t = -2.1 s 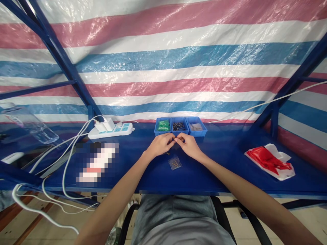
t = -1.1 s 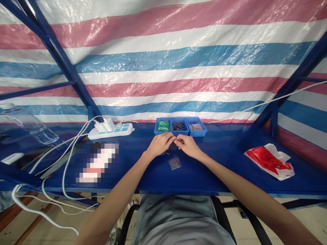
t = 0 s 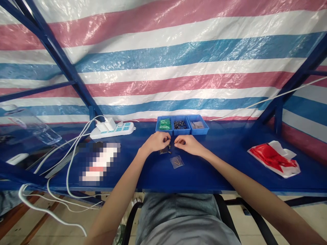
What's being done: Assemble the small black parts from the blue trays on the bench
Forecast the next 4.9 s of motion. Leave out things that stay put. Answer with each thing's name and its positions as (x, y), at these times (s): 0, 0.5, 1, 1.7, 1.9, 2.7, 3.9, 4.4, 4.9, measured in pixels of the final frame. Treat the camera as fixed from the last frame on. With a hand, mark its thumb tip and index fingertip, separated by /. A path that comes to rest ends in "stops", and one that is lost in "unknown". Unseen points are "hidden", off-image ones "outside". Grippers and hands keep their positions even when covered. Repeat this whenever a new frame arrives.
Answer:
small black part: hidden (170, 148) (174, 144) (174, 144) (174, 144) (175, 139) stops
left hand: (169, 141)/(171, 141) (169, 152)/(170, 144) (174, 147)/(173, 145) (176, 147)/(173, 146) (175, 146)/(173, 146) (177, 137)/(173, 144) (177, 141)/(177, 140) (176, 138)/(177, 141) (174, 140)/(174, 144)
right hand: (175, 144)/(175, 145) (173, 150)/(171, 149) (177, 146)/(175, 147) (178, 145)/(175, 146) (177, 146)/(176, 147) (176, 141)/(175, 140) (177, 137)/(179, 143) (178, 139)/(178, 142) (177, 140)/(178, 145)

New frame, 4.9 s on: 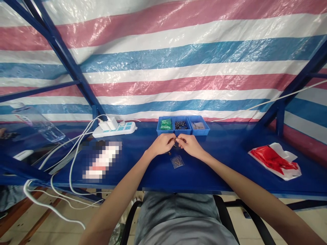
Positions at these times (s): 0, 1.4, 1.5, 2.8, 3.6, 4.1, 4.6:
left hand: (175, 140)/(175, 144) (175, 138)/(177, 140) (174, 138)/(176, 141) (178, 137)/(173, 145) (176, 139)/(178, 138) (176, 138)/(176, 141) (176, 140)/(178, 137)

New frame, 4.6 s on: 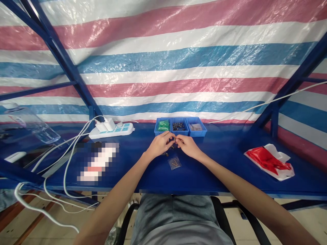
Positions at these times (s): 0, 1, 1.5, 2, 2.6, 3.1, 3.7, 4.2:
right hand: (177, 140)/(176, 144) (175, 142)/(177, 140) (175, 140)/(176, 140) (178, 135)/(179, 135) (175, 144)/(174, 144) (175, 147)/(173, 148) (176, 142)/(172, 143) (176, 142)/(172, 143)

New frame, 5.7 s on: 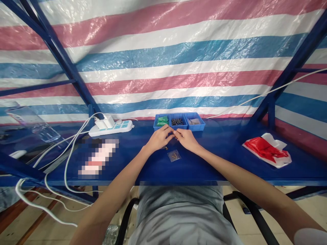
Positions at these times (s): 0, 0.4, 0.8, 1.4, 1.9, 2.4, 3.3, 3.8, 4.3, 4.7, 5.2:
small black part: hidden hidden hidden hidden (167, 148) (167, 148) (169, 145) (170, 144) (171, 137) (172, 134) (174, 135)
left hand: (174, 135)/(174, 134) (173, 133)/(172, 136) (172, 134)/(174, 132) (174, 131)/(174, 132) (174, 131)/(173, 134) (167, 131)/(169, 131) (167, 134)/(169, 135) (167, 134)/(169, 134) (171, 138)/(171, 138) (172, 137)/(173, 137) (173, 136)/(172, 138)
right hand: (174, 132)/(177, 139) (175, 135)/(174, 136) (174, 134)/(175, 137) (176, 132)/(172, 130) (177, 131)/(177, 128) (182, 122)/(180, 118) (170, 145)/(171, 149) (172, 144)/(171, 147) (175, 138)/(172, 140) (174, 136)/(173, 136) (176, 136)/(173, 136)

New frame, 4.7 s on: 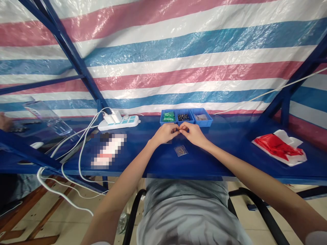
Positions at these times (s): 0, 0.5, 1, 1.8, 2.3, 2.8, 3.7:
left hand: (179, 132)/(179, 132) (180, 131)/(179, 133) (180, 128)/(180, 129) (180, 127)/(180, 132) (181, 127)/(180, 132) (121, 143)/(116, 135) (105, 165)/(100, 159)
right hand: (181, 131)/(180, 131) (183, 131)/(180, 131) (180, 131)/(181, 132) (181, 130)/(181, 132) (184, 125)/(185, 127) (192, 123)/(191, 123) (190, 128)/(189, 130)

